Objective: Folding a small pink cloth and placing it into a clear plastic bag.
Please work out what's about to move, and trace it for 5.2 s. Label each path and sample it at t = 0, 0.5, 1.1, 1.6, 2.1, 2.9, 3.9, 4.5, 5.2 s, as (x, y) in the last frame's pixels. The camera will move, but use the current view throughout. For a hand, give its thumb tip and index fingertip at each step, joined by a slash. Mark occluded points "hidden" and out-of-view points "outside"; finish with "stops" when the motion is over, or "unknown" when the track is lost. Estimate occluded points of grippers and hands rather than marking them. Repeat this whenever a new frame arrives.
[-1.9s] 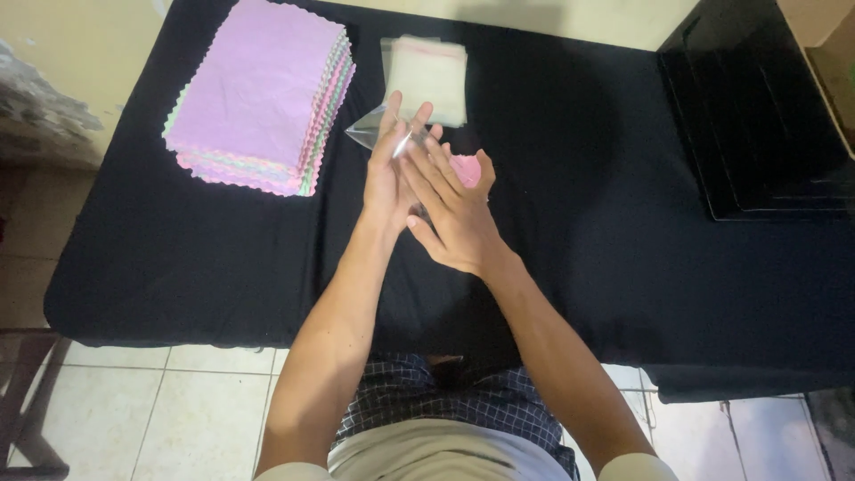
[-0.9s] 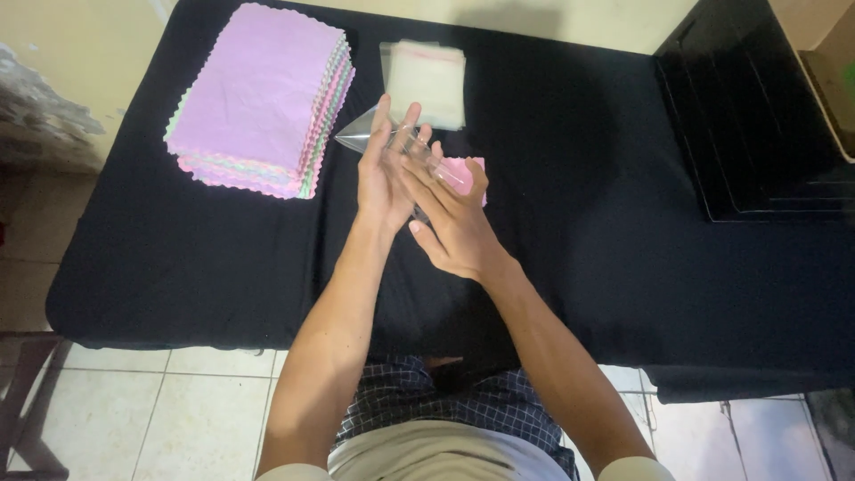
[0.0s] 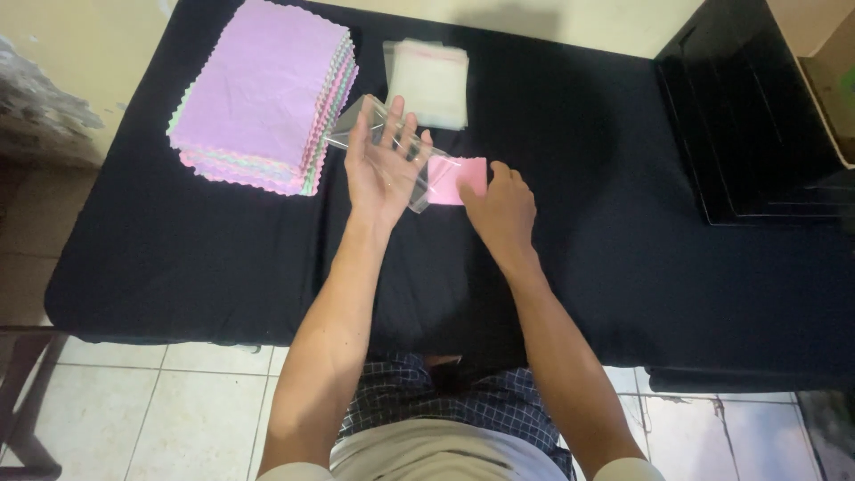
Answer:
small folded pink cloth: (456, 180) (454, 185) (462, 182) (484, 173) (500, 158) (433, 202) (427, 200) stops
left hand: (362, 112)/(369, 96) (360, 113)/(368, 96) (356, 111)/(365, 97) (357, 113)/(365, 100) (356, 112)/(364, 108) (351, 113)/(371, 112) (349, 111)/(369, 110) (354, 110)/(370, 105) (377, 118)/(390, 108)
right hand: (464, 187)/(492, 168) (462, 199)/(480, 167) (468, 192)/(483, 165) (482, 173)/(489, 158) (518, 151)/(513, 148) (434, 208)/(425, 193) (438, 201)/(413, 192) (442, 199)/(417, 177) (421, 211)/(411, 188)

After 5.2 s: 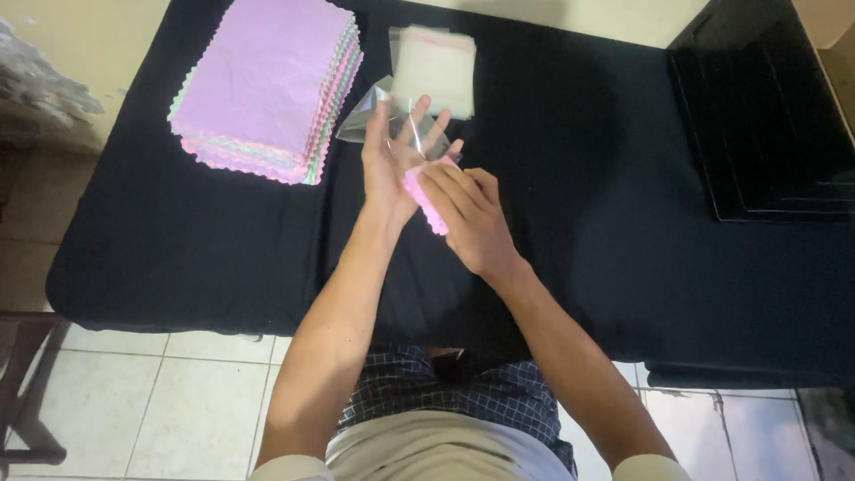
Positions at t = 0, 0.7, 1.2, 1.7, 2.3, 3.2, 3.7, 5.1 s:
small folded pink cloth: (430, 195) (432, 186) (431, 180) (425, 164) (421, 156) (422, 136) (425, 130) (440, 137)
clear plastic bag: (402, 136) (414, 145) (420, 144) (412, 143) (409, 140) (417, 138) (423, 138) (440, 147)
left hand: (383, 105)/(396, 95) (391, 107)/(419, 94) (406, 109)/(432, 106) (387, 105)/(420, 103) (385, 106)/(420, 98) (395, 110)/(434, 96) (407, 114)/(448, 100) (431, 119)/(462, 115)
right hand: (427, 202)/(417, 178) (433, 195)/(421, 170) (436, 205)/(422, 163) (424, 221)/(418, 173) (431, 221)/(420, 172) (433, 209)/(424, 160) (437, 205)/(427, 154) (465, 191)/(461, 134)

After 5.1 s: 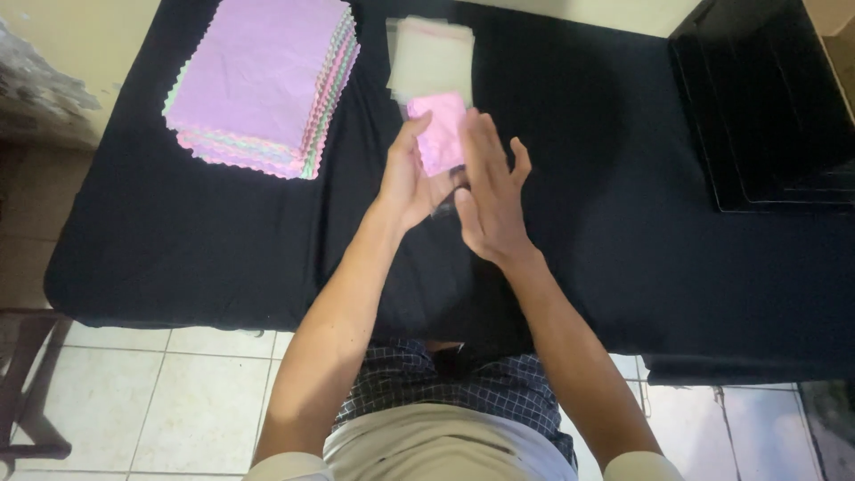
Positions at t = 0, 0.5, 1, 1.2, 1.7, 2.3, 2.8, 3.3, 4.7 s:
small folded pink cloth: (438, 131) (436, 130) (412, 114) (426, 120) (463, 132) (490, 156) (477, 163) (483, 157) (481, 178)
clear plastic bag: (438, 142) (436, 138) (417, 119) (430, 124) (468, 132) (501, 135) (486, 141) (489, 137) (487, 158)
left hand: (429, 113)/(460, 109) (432, 104)/(464, 105) (427, 120)/(391, 87) (440, 141)/(389, 85) (484, 156)/(428, 90) (468, 137)/(460, 106) (464, 133)/(465, 120) (465, 132)/(464, 114) (476, 141)/(481, 131)
right hand: (463, 186)/(459, 128) (439, 193)/(431, 141) (481, 159)/(500, 132) (483, 155)/(481, 147) (485, 160)/(506, 130) (519, 151)/(555, 119) (500, 146)/(502, 148) (512, 140)/(507, 140) (505, 147)/(500, 141)

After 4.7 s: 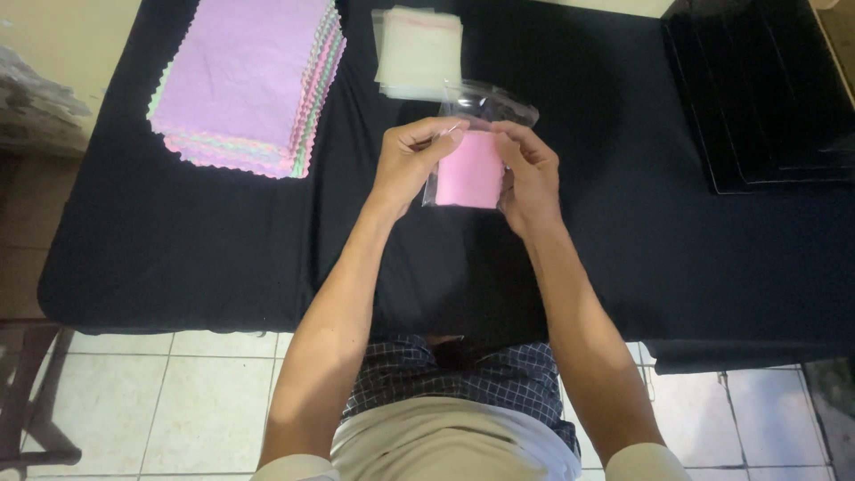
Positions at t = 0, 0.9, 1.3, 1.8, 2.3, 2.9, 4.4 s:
small folded pink cloth: (470, 168) (476, 184) (470, 186) (468, 167) (462, 140) (479, 154) (469, 149)
clear plastic bag: (476, 148) (474, 184) (469, 186) (467, 167) (464, 139) (479, 152) (469, 149)
left hand: (464, 131)/(468, 120) (449, 147)/(470, 152) (466, 158)/(473, 157) (459, 151)/(461, 126) (464, 142)/(460, 115) (449, 124)/(442, 103) (458, 127)/(455, 134)
right hand: (493, 136)/(488, 130) (508, 157)/(495, 156) (499, 158)/(485, 156) (489, 155)/(499, 133) (477, 154)/(478, 127) (483, 150)/(482, 133) (503, 131)/(491, 136)

